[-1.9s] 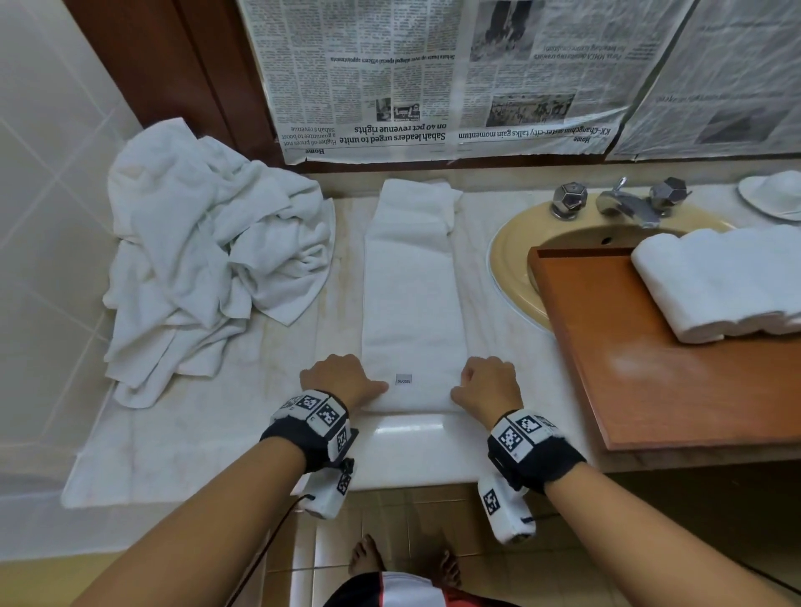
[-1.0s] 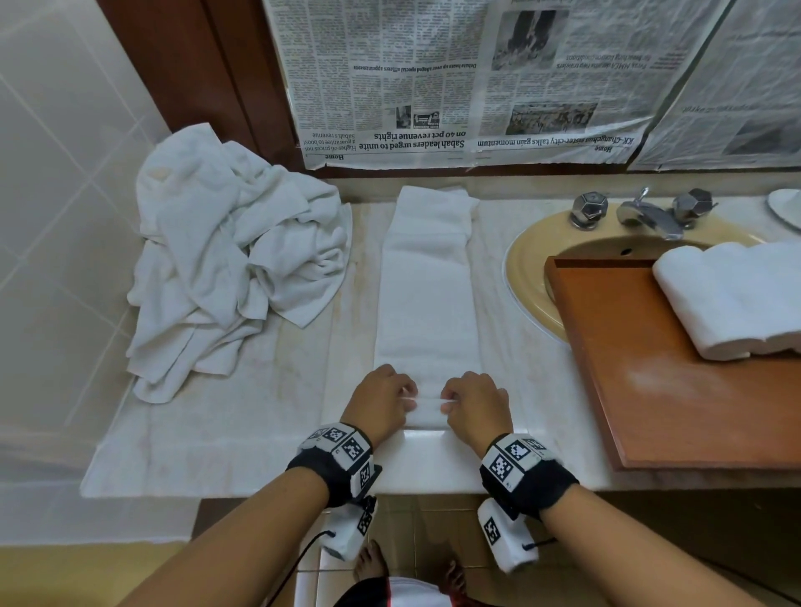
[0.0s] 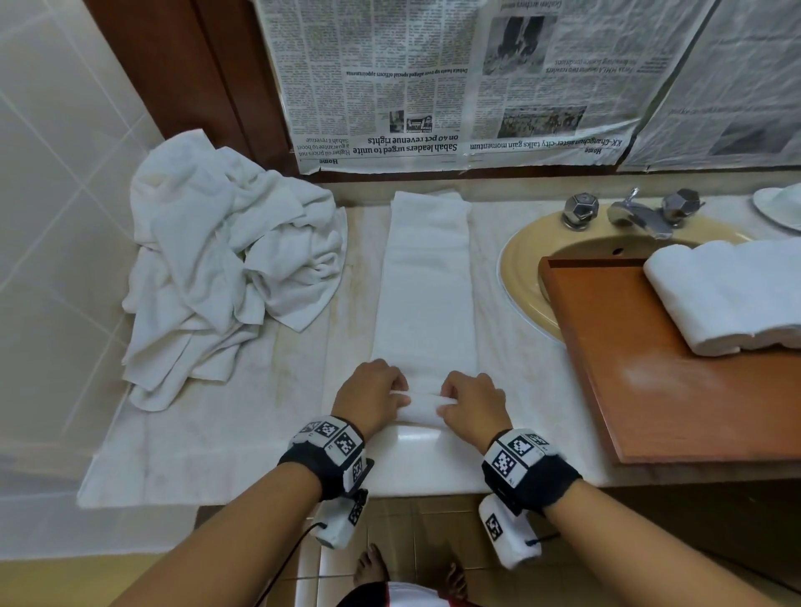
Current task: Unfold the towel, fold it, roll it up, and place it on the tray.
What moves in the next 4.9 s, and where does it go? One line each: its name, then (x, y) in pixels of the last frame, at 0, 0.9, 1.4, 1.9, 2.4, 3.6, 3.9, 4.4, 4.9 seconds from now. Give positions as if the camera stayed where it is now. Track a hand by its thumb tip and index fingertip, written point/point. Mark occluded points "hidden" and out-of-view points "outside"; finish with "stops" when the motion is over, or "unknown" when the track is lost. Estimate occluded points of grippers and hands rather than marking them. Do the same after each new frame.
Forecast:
white hand towel: (425, 310) (427, 310) (428, 308) (429, 312) (428, 307) (427, 307) (428, 304) (417, 326) (412, 338)
left hand: (405, 394)/(403, 387) (407, 408)/(410, 394) (416, 426)/(412, 416) (411, 403)/(419, 384) (402, 401)/(414, 395) (415, 397)/(424, 385) (405, 407)/(418, 379) (405, 400)/(414, 392) (396, 439)/(394, 402)
right hand: (441, 404)/(443, 397) (442, 411)/(437, 400) (437, 442)/(432, 419) (442, 412)/(436, 396) (459, 410)/(445, 393) (437, 387)/(450, 388) (439, 392)/(443, 360) (434, 397)/(442, 379) (428, 468)/(428, 428)

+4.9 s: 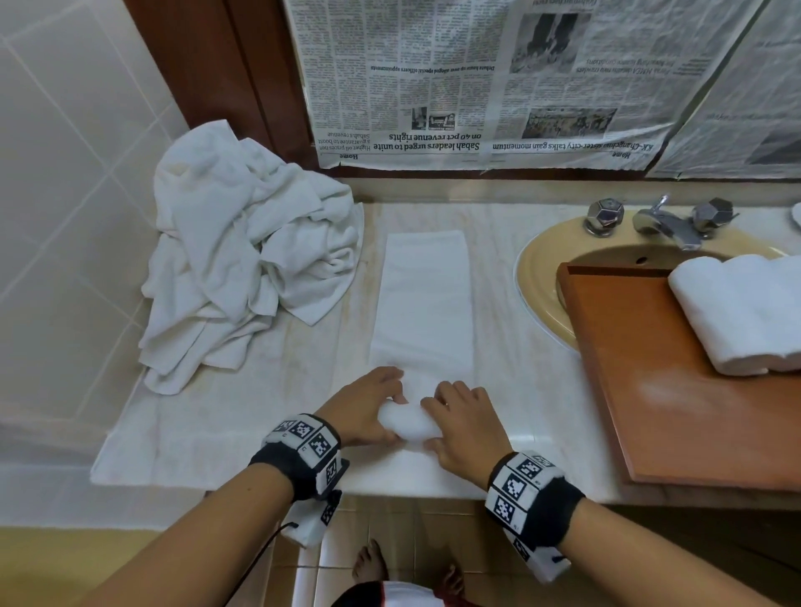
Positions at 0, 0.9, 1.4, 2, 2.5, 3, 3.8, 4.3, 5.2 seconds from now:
white hand towel: (423, 338) (423, 325) (416, 335) (418, 336) (421, 342) (421, 342) (422, 367) stops
left hand: (401, 439)/(402, 402) (404, 438)/(407, 380) (404, 416)/(400, 387) (411, 428)/(403, 392) (413, 399)/(415, 378) (415, 398)/(410, 383) (414, 384)/(409, 387) (409, 427)/(420, 374) (420, 421)/(421, 360)
right hand: (432, 471)/(434, 430) (415, 433)/(432, 389) (429, 409)/(426, 382) (429, 379)/(433, 365) (417, 416)/(422, 374) (426, 375)/(436, 362) (421, 410)/(433, 384) (423, 400)/(435, 380) (425, 376)/(429, 351)

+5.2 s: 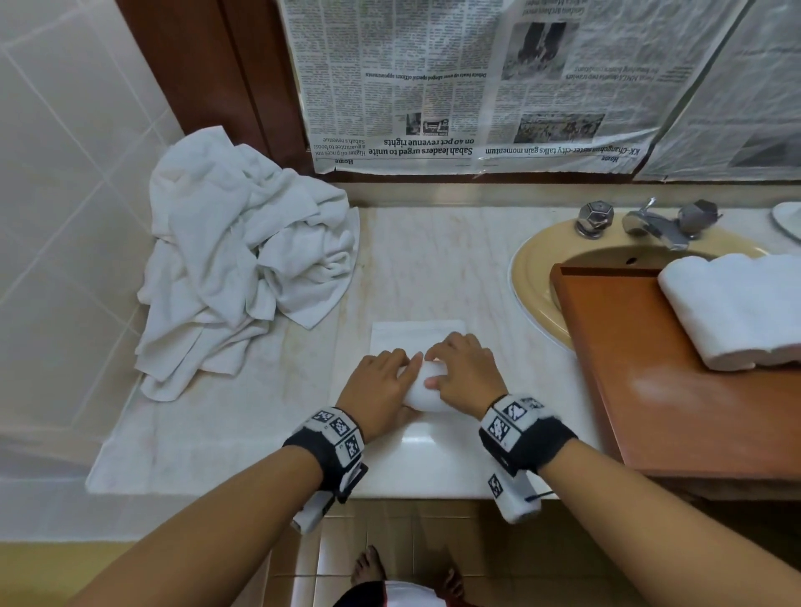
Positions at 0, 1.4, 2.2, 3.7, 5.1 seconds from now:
white hand towel: (423, 373) (419, 366) (440, 402) (628, 295) (641, 295)
left hand: (419, 422)/(419, 361) (420, 379)/(419, 334) (422, 416)/(447, 372) (529, 344)/(504, 315) (518, 363)/(502, 326)
right hand: (424, 377)/(427, 352) (417, 389)/(430, 345) (431, 434)/(463, 406) (639, 322)/(677, 284) (574, 314)/(580, 295)

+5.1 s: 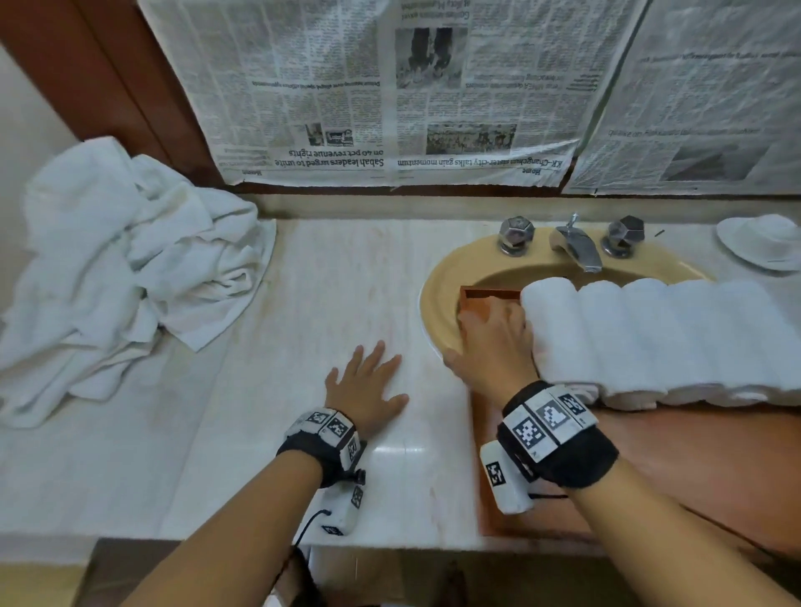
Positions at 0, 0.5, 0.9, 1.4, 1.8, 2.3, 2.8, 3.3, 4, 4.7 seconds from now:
white hand towel: (78, 244) (78, 244) (78, 244) (91, 240) (30, 239) (96, 187) (247, 75) (278, 150) (247, 240) (344, 346)
left hand: (405, 393)/(398, 352) (219, 373)/(228, 360) (113, 270)/(84, 234) (37, 235)/(47, 247) outside outside outside outside outside/(11, 130) (287, 294)/(292, 277)
right hand: (447, 347)/(462, 325) (291, 371)/(317, 333) (227, 349)/(302, 322) (272, 363)/(308, 324) (231, 301)/(261, 286) (78, 17)/(42, 7) outside (381, 24)/(384, 38) (353, 233)/(363, 240) (410, 353)/(417, 362)

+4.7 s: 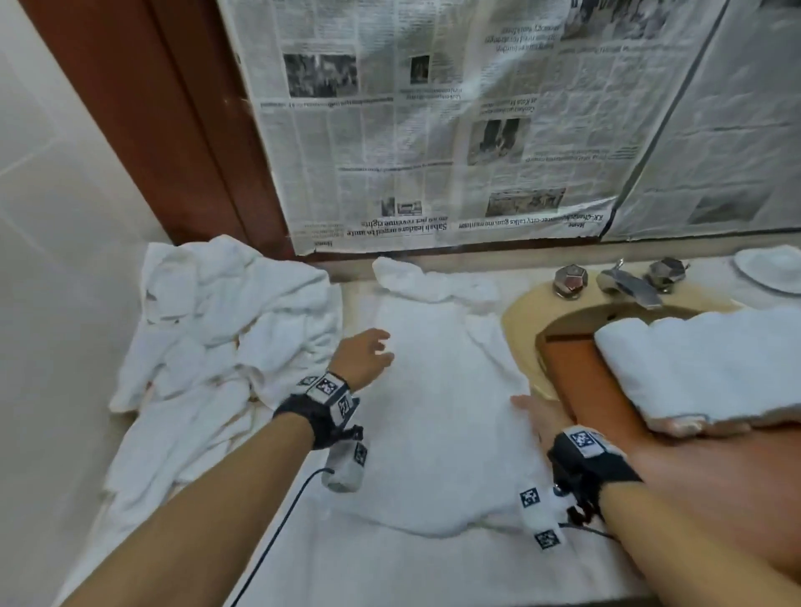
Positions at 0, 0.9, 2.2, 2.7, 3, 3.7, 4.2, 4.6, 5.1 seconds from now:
white hand towel: (432, 400) (426, 423) (420, 447) (418, 448) (425, 458) (425, 445) (428, 426) (430, 426) (429, 445)
left hand: (392, 356)/(389, 338) (340, 476)/(329, 488) (341, 436)/(321, 448) (344, 442)/(321, 447) (332, 439)/(315, 442) (349, 396)/(332, 395) (344, 393)/(328, 398) (344, 396)/(329, 400) (350, 431)/(324, 414)
right hand: (507, 401)/(513, 409) (527, 458)/(538, 463) (500, 439)/(518, 438) (505, 435)/(522, 440) (546, 424)/(532, 429) (493, 386)/(514, 365) (458, 321)/(465, 330) (484, 319)/(500, 305) (449, 395)/(451, 362)

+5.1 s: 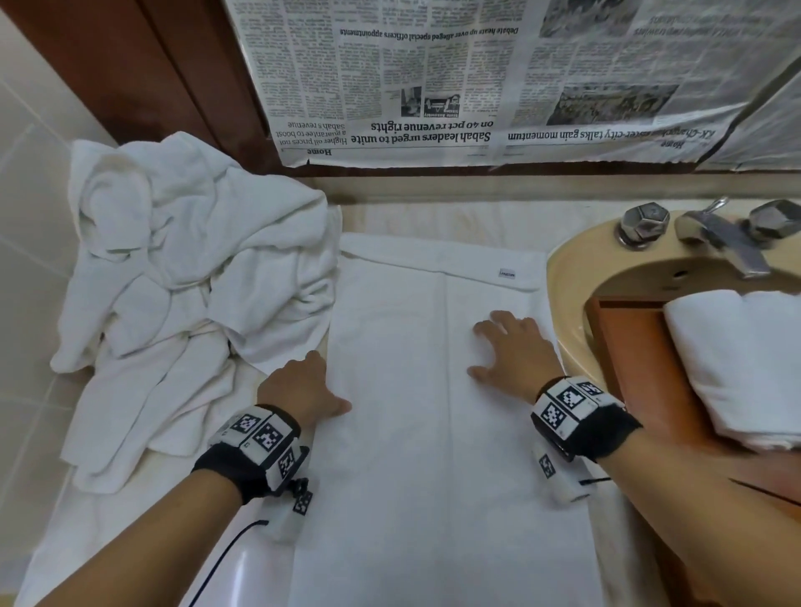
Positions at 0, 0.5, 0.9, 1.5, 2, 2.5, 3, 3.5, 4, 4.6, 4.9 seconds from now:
white hand towel: (441, 419) (438, 404) (434, 399) (434, 382) (447, 366) (440, 356) (447, 381) stops
left hand: (349, 401)/(319, 378) (354, 283)/(366, 254) (357, 231)/(356, 233) (415, 302)/(408, 256) (420, 284)/(411, 244) (378, 285)/(370, 235) (394, 328)/(377, 266) (400, 341)/(389, 285) (395, 444)/(391, 353) (355, 444)/(350, 364) (380, 395)/(370, 364)
right hand: (470, 366)/(476, 324) (523, 310)/(512, 275) (531, 247)/(526, 250) (472, 295)/(486, 253) (474, 274)/(484, 229) (499, 263)/(513, 222) (492, 300)/(524, 260) (472, 325)/(499, 285) (481, 394)/(510, 357) (500, 449)/(532, 405) (520, 410)/(532, 423)

